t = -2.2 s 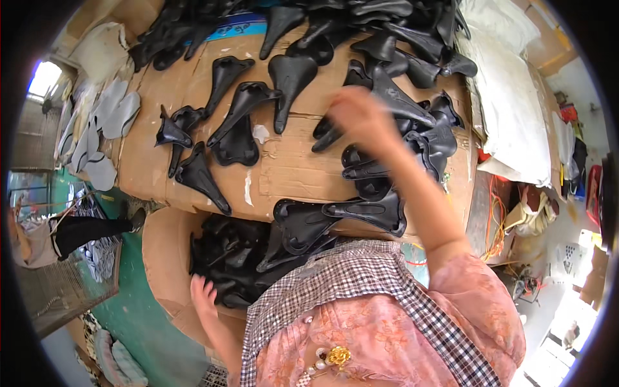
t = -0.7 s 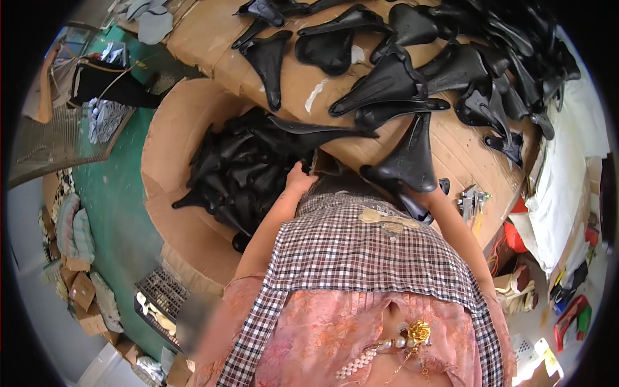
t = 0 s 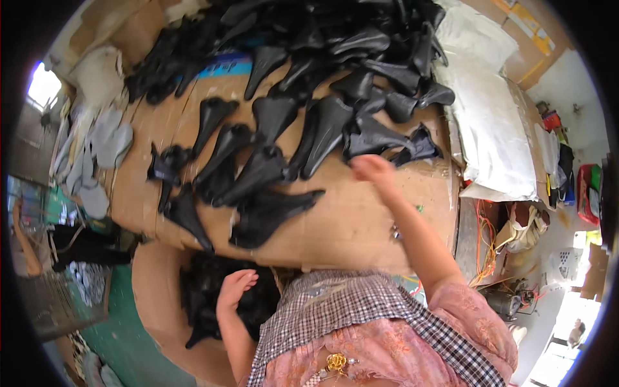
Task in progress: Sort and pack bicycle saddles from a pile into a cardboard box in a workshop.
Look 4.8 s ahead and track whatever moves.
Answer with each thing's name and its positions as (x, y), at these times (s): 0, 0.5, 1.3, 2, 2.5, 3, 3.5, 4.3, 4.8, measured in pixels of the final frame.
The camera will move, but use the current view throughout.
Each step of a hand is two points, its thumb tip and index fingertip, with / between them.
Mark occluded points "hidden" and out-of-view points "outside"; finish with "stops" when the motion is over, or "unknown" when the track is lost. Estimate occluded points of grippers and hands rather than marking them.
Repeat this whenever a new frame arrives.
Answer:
heap of black saddle shells: (324, 58) (324, 58) (351, 82) (344, 97) (351, 109) (341, 119) (254, 183) (236, 246) hidden
left hand: (252, 274)/(255, 272) (307, 59)/(300, 55) (357, 72)/(343, 50) (337, 38)/(322, 32) (339, 60)/(347, 43) (310, 94)/(320, 72) (214, 209)/(220, 179) (178, 137)/(177, 137) (282, 79)/(259, 66)
right hand: (360, 170)/(357, 170) (403, 136)/(411, 126) (441, 69)/(441, 59) (421, 76)/(428, 62) (422, 68)/(418, 55) (394, 98)/(392, 79) (298, 141)/(293, 119) (419, 92)/(417, 97) (365, 65)/(364, 70)

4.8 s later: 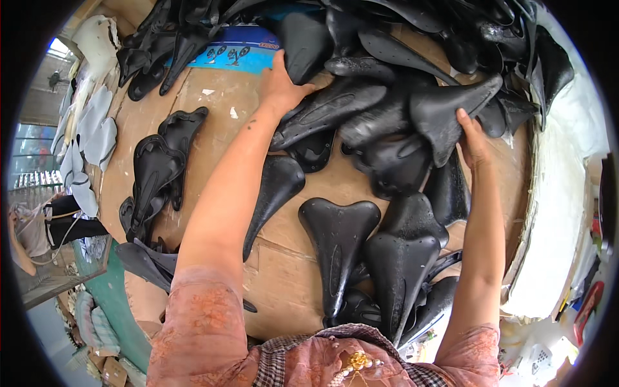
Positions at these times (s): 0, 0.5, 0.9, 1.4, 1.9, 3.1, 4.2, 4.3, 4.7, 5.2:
bunch of black saddle shells: (382, 106) (246, 214) (175, 346) (190, 333) hidden hidden hidden hidden hidden hidden
bunch of black saddle shells: (160, 174) (160, 174) (160, 174) (163, 178) (160, 245) hidden hidden hidden hidden hidden
black saddle shell: (399, 271) (399, 271) (399, 271) (399, 271) (399, 271) (399, 271) (360, 336) (360, 336) (351, 337) (209, 384)
black saddle shell: hidden hidden (380, 289) (380, 289) (380, 289) (380, 289) (380, 289) (380, 289) (384, 286) (185, 325)
black saddle shell: (487, 255) (487, 255) (487, 255) (487, 255) (487, 255) (487, 255) (476, 298) (461, 305) (400, 327) (215, 335)
left hand: (315, 86)/(280, 54) (222, 210)/(183, 178) (171, 336)/(158, 326) (158, 237)/(131, 219) (175, 297)/(159, 286) (227, 328)/(225, 320) (341, 305)/(340, 292) (338, 306)/(337, 293) (353, 333)/(353, 293) (190, 361)/(176, 334)
right hand: (460, 109)/(451, 107) (276, 224)/(286, 195) (183, 336)/(188, 317) (190, 122)/(210, 123) (154, 230)/(143, 197) (401, 298)/(415, 285) (480, 306)/(490, 295) (471, 316)/(482, 306) (396, 337)/(412, 317) (233, 359)/(226, 337)

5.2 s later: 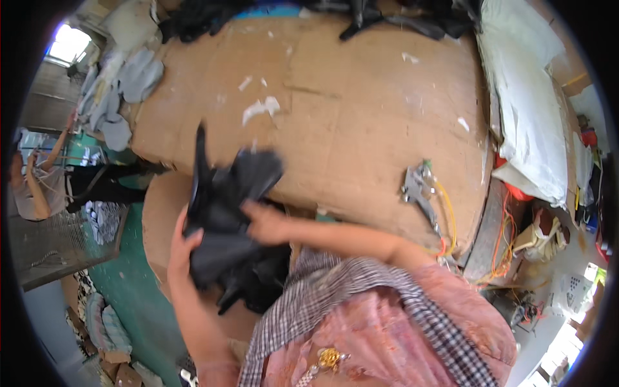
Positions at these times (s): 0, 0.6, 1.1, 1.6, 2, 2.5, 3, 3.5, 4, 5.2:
bunch of black saddle shells: hidden outside outside outside outside (254, 46) (193, 231) hidden hidden hidden
left hand: (204, 235)/(194, 210) (203, 133)/(205, 134) outside outside (370, 10)/(371, 8) (242, 89)/(249, 84) (198, 302)/(195, 297) (300, 5)/(297, 6) outside (279, 42)/(256, 38)
right hand: (253, 228)/(248, 202) (407, 51)/(405, 53) outside unknown

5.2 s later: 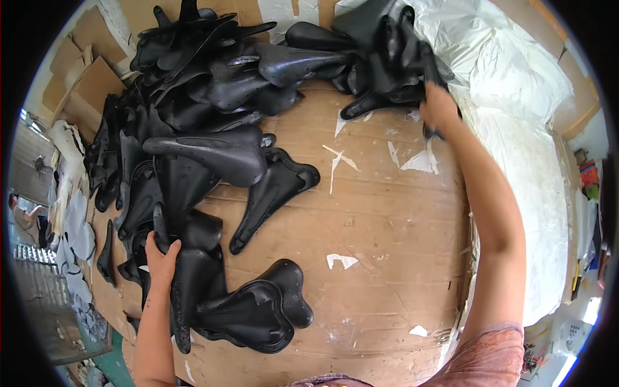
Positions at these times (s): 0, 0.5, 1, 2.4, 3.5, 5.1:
heap of black saddle shells: (372, 58) (372, 58) (394, 152) (327, 146) (220, 264) outside
left hand: (173, 243)/(151, 233) (317, 91)/(314, 92) (319, 46)/(326, 47) (289, 83)/(305, 50) (129, 278)/(125, 284) outside
right hand: (434, 102)/(437, 91) (452, 112)/(447, 111) (403, 98)/(396, 99) (397, 100)/(395, 73) (376, 128)/(387, 106) (305, 333)/(312, 324)

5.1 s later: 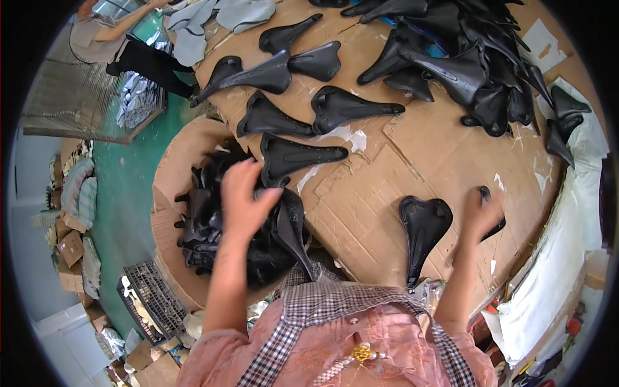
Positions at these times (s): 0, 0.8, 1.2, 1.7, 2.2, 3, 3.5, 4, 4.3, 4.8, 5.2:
black saddle shell: (348, 108) (348, 108) (323, 123) hidden hidden hidden hidden hidden hidden hidden hidden
bunch of black saddle shells: hidden hidden hidden (473, 71) (457, 93) (484, 99) (476, 96) (477, 110) (470, 114) (466, 104) (430, 66)
left hand: (276, 192)/(259, 164) (210, 244)/(207, 235) (256, 83)/(242, 68) (420, 17)/outside (455, 6)/outside (406, 63)/(413, 55) (231, 110)/(231, 108) (462, 27)/(461, 36) (461, 49)/(461, 57) (450, 54)/(443, 48) (427, 56)/(426, 57)
right hand: (472, 208)/(485, 203) (275, 217)/(279, 194) (344, 142)/(348, 129) (515, 103)/(527, 98) unknown

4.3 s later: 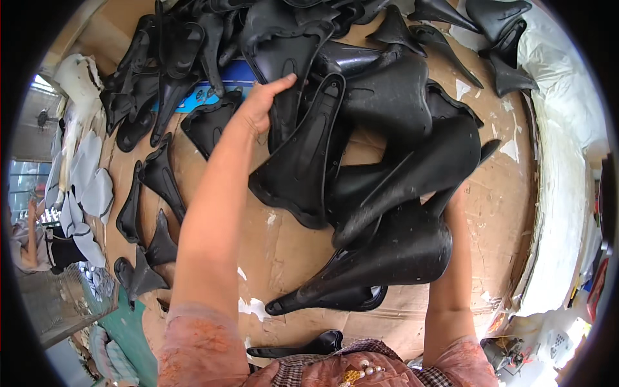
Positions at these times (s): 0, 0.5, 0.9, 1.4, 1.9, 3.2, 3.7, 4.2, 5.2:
bunch of black saddle shells: (363, 155) (345, 163) (274, 128) (189, 274) (216, 363) hidden hidden hidden hidden
black saddle shell: (130, 208) (130, 208) (130, 208) (130, 208) (130, 208) (121, 213) (122, 264) (122, 264) hidden
black saddle shell: hidden hidden hidden hidden (171, 167) (170, 145) (177, 336) hidden hidden
black saddle shell: hidden hidden hidden hidden (184, 327) (184, 327) (209, 357) hidden hidden
black saddle shell: (360, 295) (360, 295) (360, 295) (360, 295) (360, 295) (360, 295) (360, 295) (334, 293) hidden
left hand: (290, 75)/(300, 82) (275, 107)/(264, 100) (260, 120)/(262, 117) (171, 293)/(180, 291) (134, 312)/(128, 313) (128, 205)/(116, 198) (192, 342)/(191, 333) (146, 271)/(156, 273) outside
right hand: (437, 121)/(429, 122) (392, 101)/(424, 75) (342, 86)/(362, 73) (204, 283)/(195, 272) (295, 132)/(292, 96) (191, 152)/(192, 136) (198, 334)/(186, 326) (333, 299)/(321, 277) outside

